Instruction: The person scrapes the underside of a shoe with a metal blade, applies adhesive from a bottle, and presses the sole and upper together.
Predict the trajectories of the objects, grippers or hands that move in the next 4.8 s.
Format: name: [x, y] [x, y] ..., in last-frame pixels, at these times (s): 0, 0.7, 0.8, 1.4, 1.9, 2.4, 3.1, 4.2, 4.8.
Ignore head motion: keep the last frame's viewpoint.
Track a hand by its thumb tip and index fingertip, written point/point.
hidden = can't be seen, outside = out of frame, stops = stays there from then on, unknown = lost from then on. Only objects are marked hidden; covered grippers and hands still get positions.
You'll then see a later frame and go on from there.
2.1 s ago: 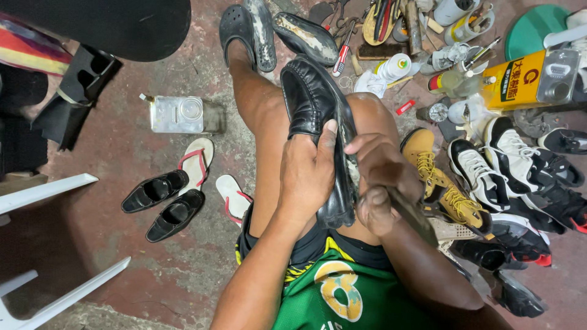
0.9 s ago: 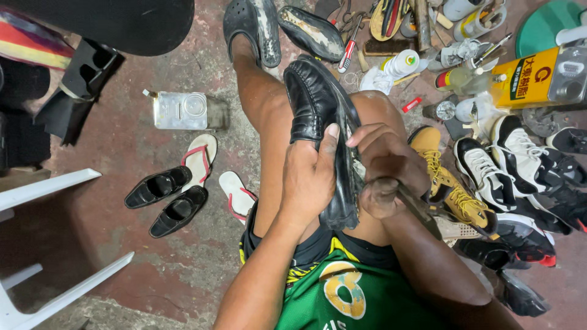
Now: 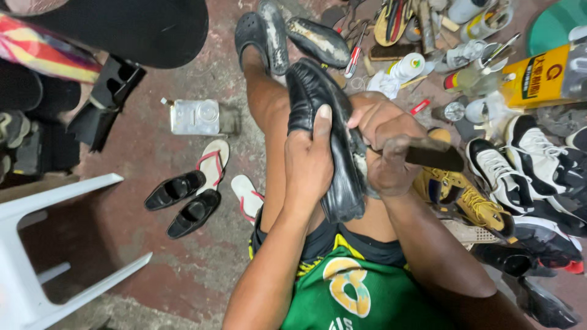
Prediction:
black leather loafer with peeling sole: [334, 133] [325, 117] [324, 116] [331, 127] [334, 135] [273, 85] [269, 45] [348, 91] [378, 105]
long flat metal blade: [417, 153] [366, 166] [360, 158] [399, 176] [445, 100] hidden hidden hidden hidden
left hand: [327, 109]/[336, 125] [328, 121]/[332, 132] [331, 122]/[333, 145] [320, 113]/[329, 117] [321, 112]/[328, 132] [249, 29]/[241, 47] [266, 21]/[272, 26] [369, 96]/[353, 97] [395, 110]/[391, 101]
right hand: [406, 142]/[384, 142] [332, 140]/[352, 146] [330, 130]/[347, 140] [372, 148]/[367, 152] [475, 83]/[425, 120] [352, 54]/[346, 64] [320, 148]/[327, 135] [381, 94]/[384, 82] [393, 96]/[416, 96]

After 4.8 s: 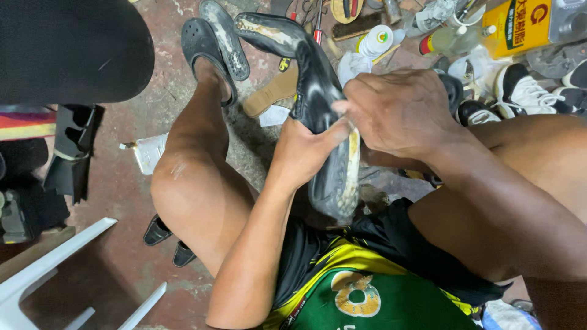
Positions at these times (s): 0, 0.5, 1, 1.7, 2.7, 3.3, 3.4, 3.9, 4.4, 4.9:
black leather loafer with peeling sole: [327, 119] [334, 144] [315, 141] [329, 113] [313, 140] [323, 151] [323, 150] [259, 130] [255, 114] [252, 110]
left hand: [346, 121]/[341, 109] [345, 147]/[349, 135] [300, 110]/[322, 116] [309, 138]/[307, 147] [293, 104]/[262, 77] [321, 121]/[285, 79] [319, 122]/[285, 81] [230, 96]/[197, 82] [234, 88]/[199, 70] [230, 83]/[195, 63]
right hand: [338, 108]/[363, 103] [368, 87]/[372, 80] [340, 108]/[363, 90] [333, 83]/[331, 63] [318, 93]/[324, 90] [321, 95]/[331, 102] [325, 94]/[331, 99] [345, 93]/[342, 92] [312, 156]/[308, 141] [297, 161]/[295, 151]

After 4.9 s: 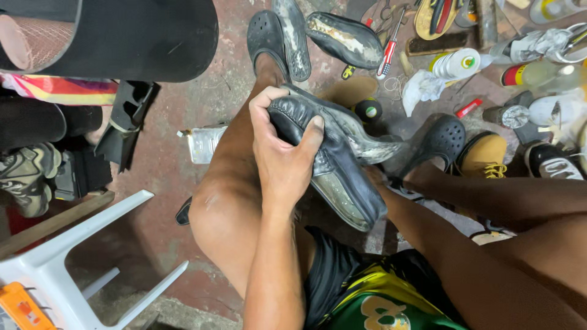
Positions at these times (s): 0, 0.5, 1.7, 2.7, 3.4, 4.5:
black leather loafer with peeling sole: [335, 156] [318, 171] [361, 213] [366, 214] [354, 198] [310, 184]
long flat metal blade: hidden hidden [451, 247] [461, 224] [525, 189] hidden
left hand: [318, 122]/[285, 94] [295, 136]/[255, 108] [353, 162]/[316, 124] [351, 169]/[326, 128] [334, 159]/[301, 122] [272, 145]/[231, 112]
right hand: [340, 178]/[340, 166] [424, 148]/[423, 133] [390, 207]/[411, 206] [411, 202]/[408, 191] [475, 178]/[460, 166] [396, 120]/[405, 121]

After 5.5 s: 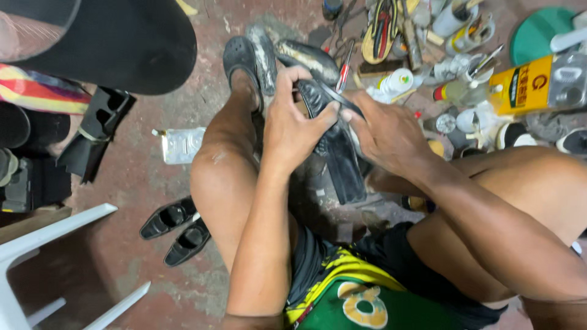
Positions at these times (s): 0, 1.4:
black leather loafer with peeling sole: [338, 142] [340, 159]
left hand: [334, 105]/[305, 77] [338, 122]/[332, 95]
right hand: [346, 115]/[345, 96] [361, 100]/[354, 113]

